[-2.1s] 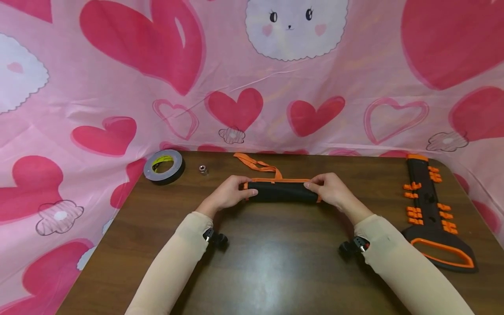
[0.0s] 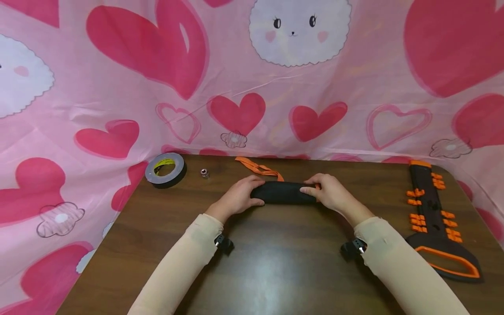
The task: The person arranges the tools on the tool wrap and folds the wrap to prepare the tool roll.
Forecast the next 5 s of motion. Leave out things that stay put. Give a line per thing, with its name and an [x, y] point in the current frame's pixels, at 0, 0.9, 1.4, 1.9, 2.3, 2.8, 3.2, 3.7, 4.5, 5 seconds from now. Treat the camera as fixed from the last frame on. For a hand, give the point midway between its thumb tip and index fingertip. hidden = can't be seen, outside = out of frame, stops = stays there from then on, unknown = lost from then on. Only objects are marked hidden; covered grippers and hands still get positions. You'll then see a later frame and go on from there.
right hand: [303, 188] [303, 185] [303, 178] [302, 184] stops

